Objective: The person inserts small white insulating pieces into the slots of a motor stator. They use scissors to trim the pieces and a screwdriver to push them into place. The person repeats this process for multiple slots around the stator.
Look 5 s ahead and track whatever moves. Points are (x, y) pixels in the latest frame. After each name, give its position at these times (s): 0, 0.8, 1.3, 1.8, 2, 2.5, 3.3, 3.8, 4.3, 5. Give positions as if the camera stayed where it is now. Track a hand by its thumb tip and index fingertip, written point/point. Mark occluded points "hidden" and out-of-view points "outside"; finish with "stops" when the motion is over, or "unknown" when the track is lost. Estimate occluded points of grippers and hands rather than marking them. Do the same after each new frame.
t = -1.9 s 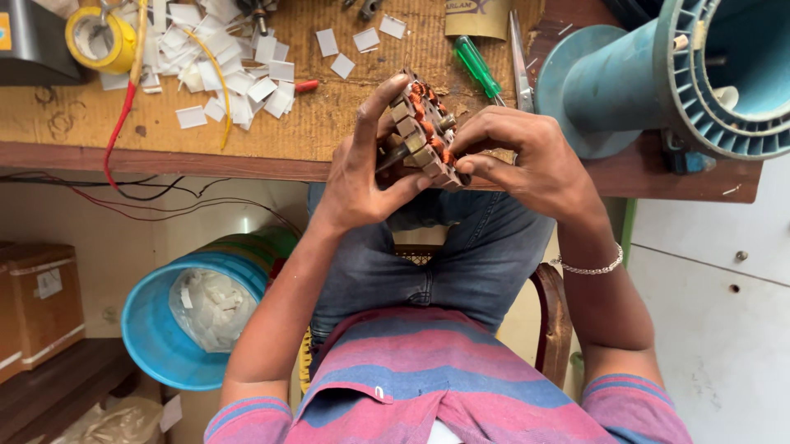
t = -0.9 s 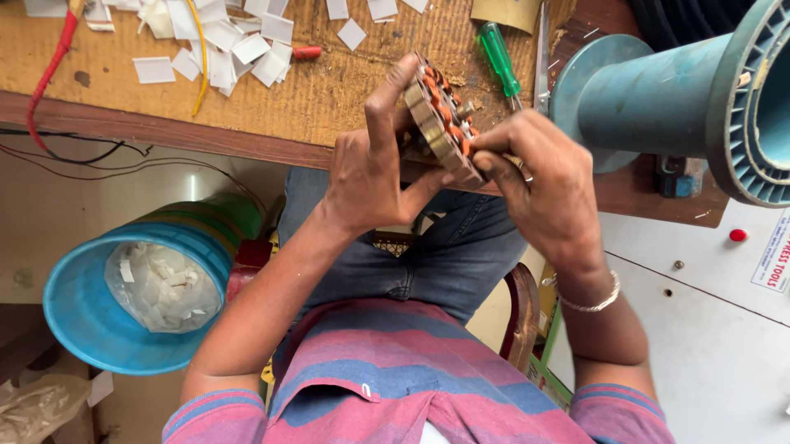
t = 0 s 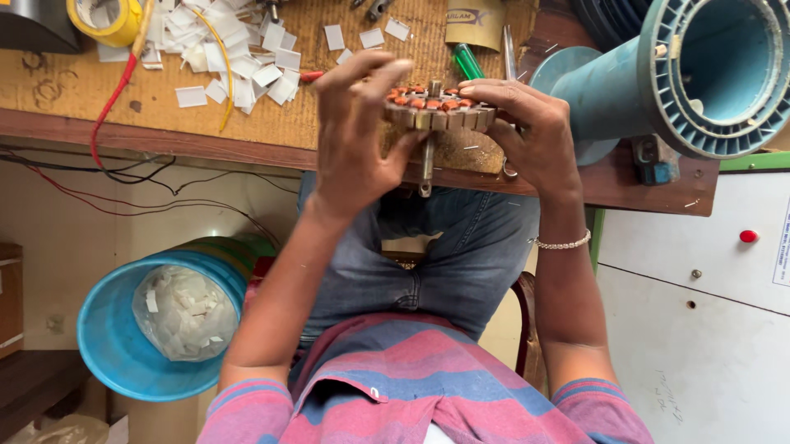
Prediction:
copper-wound stator with shaft: (437, 110) (432, 49) (443, 55) (436, 57) (438, 56) (438, 57) (433, 51) (439, 54) (443, 62) (434, 89)
green-handled screwdriver: (470, 67) (469, 84) (569, 119) (529, 60) (528, 55) (518, 50) (549, 61) (545, 68) (541, 64) (527, 68)
left hand: (430, 132)/(403, 71) (437, 72)/(439, 15) (451, 78)/(456, 18) (450, 79)/(442, 32) (448, 80)/(442, 32) (445, 81)/(443, 35) (442, 77)/(446, 30) (444, 79)/(449, 32) (446, 85)/(461, 40) (435, 106)/(449, 72)
right hand: (473, 117)/(468, 87) (475, 98)/(476, 41) (551, 121)/(580, 83) (515, 63)/(551, 21) (516, 63)/(554, 15) (506, 54)/(538, 9) (531, 74)/outside (530, 73)/(611, 18) (509, 65)/(578, 29) (508, 79)/(554, 42)

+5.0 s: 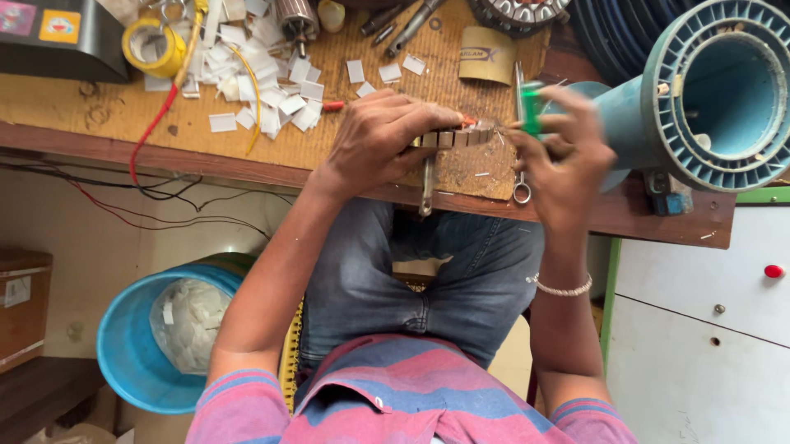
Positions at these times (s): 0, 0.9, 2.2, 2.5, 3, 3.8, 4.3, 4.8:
copper-wound stator with shaft: (442, 133) (443, 136) (423, 118) stops
green-handled screwdriver: (530, 113) hidden (483, 134) stops
large steel scissors: (521, 138) (521, 138) (521, 152) (523, 176) (521, 182) (545, 208) (466, 217) (464, 220)
small white insulating piece: hidden hidden hidden hidden hidden (366, 59) (464, 169) (465, 182)
left hand: (443, 147)/(456, 117) (429, 157)/(444, 122) outside outside unknown
right hand: (512, 123)/(554, 91) (456, 152)/(461, 95) (543, 205)/(547, 193) (546, 220)/(555, 202) (535, 233)/(560, 190) (476, 255)/(487, 219) (442, 300)/(424, 231) (439, 298)/(420, 234)

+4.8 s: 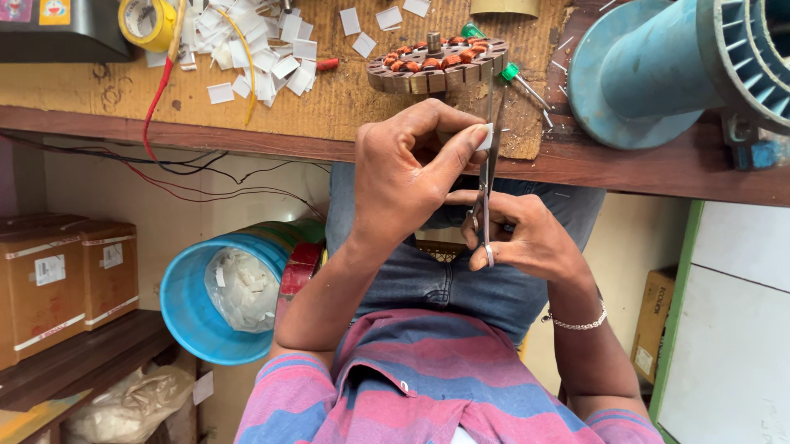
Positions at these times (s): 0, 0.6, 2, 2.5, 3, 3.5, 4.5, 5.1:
large steel scissors: (486, 183) (487, 174) (555, 85) stops
small white insulating piece: (484, 137) (476, 134) (451, 187) (444, 187) (452, 170) (460, 168) (440, 185) (444, 200)
left hand: (476, 130)/(479, 128) (473, 125)/(475, 125) (443, 187)/(444, 177) (441, 193)/(441, 190) (448, 184)/(445, 168) (447, 178)/(452, 164) (438, 192)/(428, 183) (439, 205)/(432, 192)
right hand: (463, 269)/(445, 199) (464, 257)/(451, 206) (454, 186)/(460, 181) (448, 194)/(455, 186) (461, 172)/(462, 169) (464, 169)/(476, 167) (442, 186)/(448, 173) (441, 201)/(457, 190)

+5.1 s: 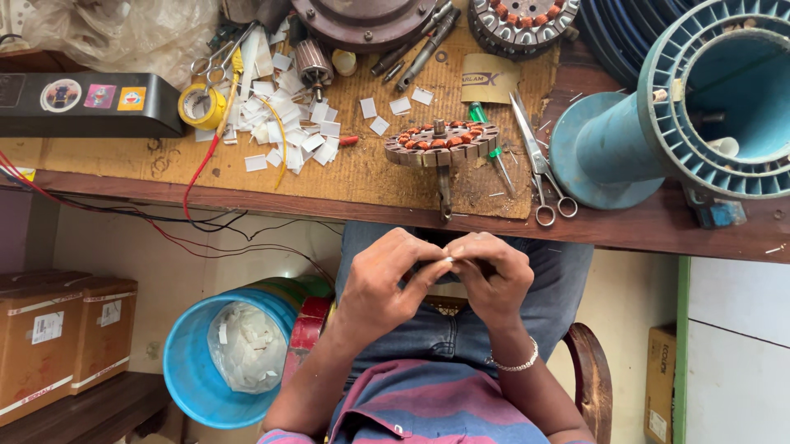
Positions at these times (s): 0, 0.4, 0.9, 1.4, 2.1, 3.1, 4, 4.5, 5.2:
copper-wound stator with shaft: (442, 144) (442, 144) (442, 144) (459, 143) (466, 146) (454, 146) (451, 146) (459, 134) (480, 124)
small white insulating piece: (449, 259) (454, 278) (467, 273) (562, 242) (496, 147) (487, 153) (481, 155) (476, 144) (490, 139)
left hand: (445, 264)/(438, 253) (449, 286)/(450, 267) (462, 277)/(460, 266) (465, 168)/(477, 124) (472, 161)/(470, 126) (464, 163)/(478, 124) (468, 157)/(474, 123) (464, 150)/(466, 127) (475, 153)/(457, 137)
right hand: (446, 259)/(460, 250) (467, 269)/(464, 262) (474, 271)/(468, 266) (568, 246)/(568, 241) (501, 146)/(514, 147) (492, 152)/(501, 149) (484, 153)/(495, 151) (482, 147)/(489, 142) (501, 154)/(494, 134)

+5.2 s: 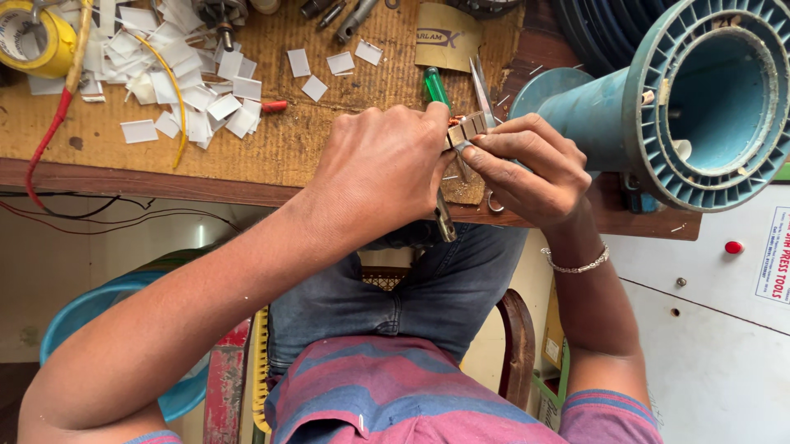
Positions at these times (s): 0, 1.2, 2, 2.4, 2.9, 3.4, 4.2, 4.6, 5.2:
copper-wound stator with shaft: (454, 131) (445, 133) (432, 135) (417, 186) (427, 185) (426, 167) (421, 147) (429, 156) (430, 155)
small white insulating piece: (462, 147) (439, 151) hidden hidden hidden hidden hidden hidden hidden
left hand: (440, 159)/(420, 137) (432, 162)/(408, 143) (423, 157)/(412, 140) (404, 209)/(414, 169) (402, 191)/(432, 153) (436, 195)/(421, 156) (429, 182)/(417, 147) (436, 181)/(420, 145) (442, 183)/(422, 156)
right hand: (470, 163)/(469, 146) (444, 158)/(442, 148) (449, 151)/(437, 151) (424, 194)/(462, 166) (432, 186)/(447, 150) (434, 187)/(451, 150) (442, 162)/(449, 146) (441, 175)/(449, 142) (456, 176)/(457, 146)

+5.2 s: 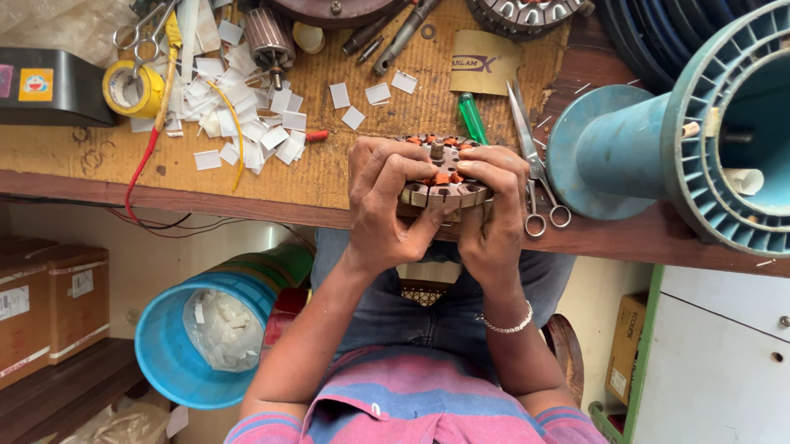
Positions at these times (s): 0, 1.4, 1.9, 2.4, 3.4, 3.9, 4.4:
copper-wound stator with shaft: (439, 173) (443, 165) (447, 168) (460, 178) (424, 168) (435, 155) (426, 152)
green-handled screwdriver: (475, 126) (475, 126) (475, 126) (475, 126) (536, 179) (555, 186) (553, 139)
left hand: (451, 200)/(428, 174) (459, 196)/(435, 157) (461, 193)/(438, 164) (447, 193)/(449, 166) (410, 183)/(423, 157) (428, 165)/(436, 131) (421, 162)/(429, 125)
right hand: (469, 193)/(464, 164) (473, 173)/(471, 150) (473, 174)/(465, 152) (492, 179)/(491, 151) (516, 206)/(535, 184) (537, 209)/(620, 165) (526, 167)/(645, 129)

